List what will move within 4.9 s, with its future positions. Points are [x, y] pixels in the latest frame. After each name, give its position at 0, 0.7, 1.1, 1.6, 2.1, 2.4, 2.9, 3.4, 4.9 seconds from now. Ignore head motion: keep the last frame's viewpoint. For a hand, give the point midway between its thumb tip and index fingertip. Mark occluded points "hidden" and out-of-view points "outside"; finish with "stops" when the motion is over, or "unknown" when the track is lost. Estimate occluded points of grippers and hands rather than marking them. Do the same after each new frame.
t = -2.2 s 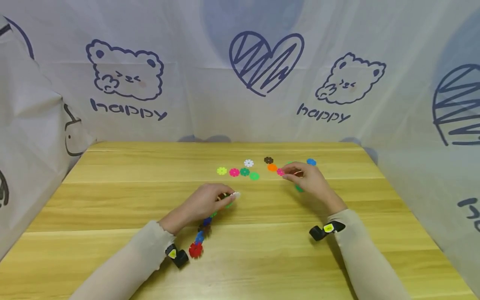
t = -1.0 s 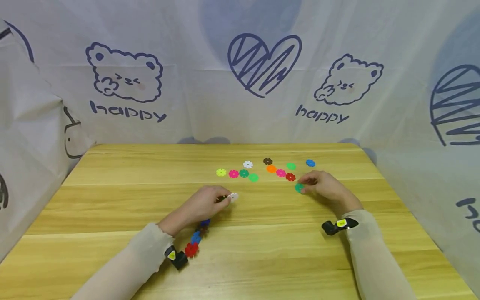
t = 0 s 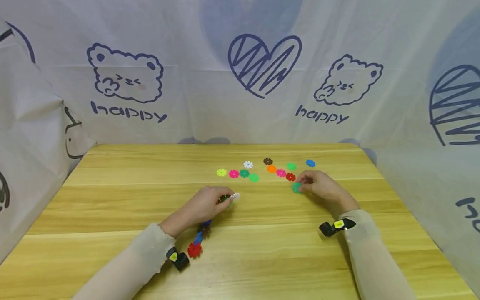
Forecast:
chain of multicolored snowflake discs: [205, 224] [206, 226] [206, 226] [206, 227] [207, 229] [207, 230] [207, 232] [206, 234] [212, 224]
teal snowflake disc: [298, 187] [280, 185] [271, 186] [263, 191] [256, 194] [253, 197] [252, 199] [251, 199] [242, 199]
right hand: [293, 185] [277, 180] [269, 181] [261, 185] [253, 189] [251, 191] [250, 193] [248, 192] [241, 190]

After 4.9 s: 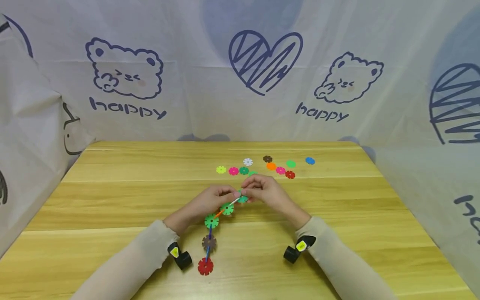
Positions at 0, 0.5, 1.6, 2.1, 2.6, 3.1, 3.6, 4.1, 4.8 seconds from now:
red snowflake disc: [290, 174] [290, 174] [289, 174] [290, 175] [288, 173] [272, 174] [259, 182] [252, 187] [247, 190]
right hand: [241, 187] [251, 175] [284, 171] [286, 174] [282, 173] [269, 173] [257, 182] [251, 186] [245, 190]

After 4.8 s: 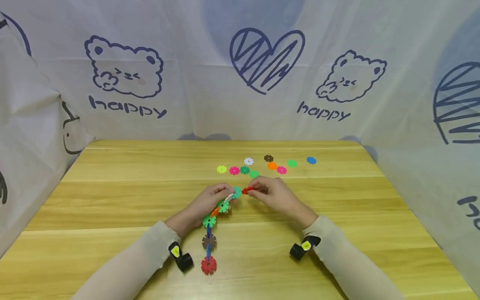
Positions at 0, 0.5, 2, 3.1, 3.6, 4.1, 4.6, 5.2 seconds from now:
teal snowflake disc: [236, 193] [236, 193] [234, 192] [225, 193] [224, 193] [225, 192] [224, 192] hidden
red snowflake disc: [247, 190] [246, 191] [242, 187] [232, 183] [231, 183] [231, 183] [231, 182] [230, 178]
left hand: [233, 191] [233, 191] [234, 185] [231, 181] stops
right hand: [246, 190] [244, 191] [239, 187] [234, 177] [250, 167] [250, 172] [253, 174] [252, 170]

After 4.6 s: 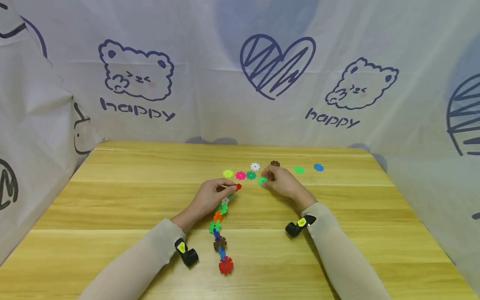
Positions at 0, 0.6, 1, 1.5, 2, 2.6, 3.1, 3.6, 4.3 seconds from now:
chain of multicolored snowflake discs: [217, 220] [214, 221] [212, 221] [212, 223] [212, 226] [212, 228] [215, 234] [216, 230] [222, 226]
light green snowflake disc: [263, 181] [261, 179] [256, 178] [252, 179] [251, 179] [252, 179] [252, 181] [250, 181] [243, 181]
left hand: [236, 186] [237, 185] [238, 185] [239, 186] [240, 186] [241, 185] [241, 185] [242, 187] [238, 176]
right hand: [259, 179] [259, 175] [255, 173] [252, 174] [251, 175] [252, 175] [254, 178] [252, 178] [244, 177]

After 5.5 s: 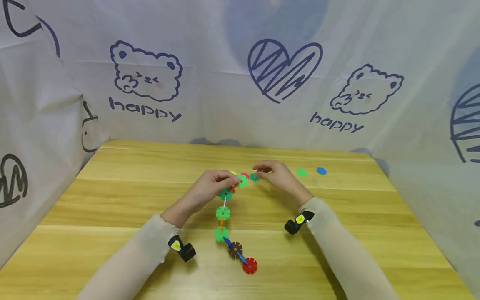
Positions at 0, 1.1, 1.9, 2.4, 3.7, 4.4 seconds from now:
right hand: [252, 170] [252, 176] stops

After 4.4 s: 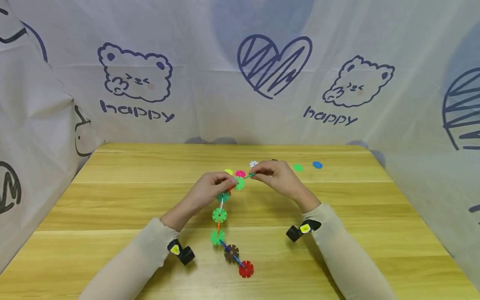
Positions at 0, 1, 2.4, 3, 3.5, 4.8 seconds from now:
red snowflake disc: [231, 190] [232, 189] hidden hidden [223, 193] [221, 193]
dark green snowflake disc: [250, 176] [245, 178] [246, 176] [239, 178] [235, 180] [232, 177]
right hand: [249, 174] [247, 176] [247, 174] [241, 174] [239, 173] [237, 173]

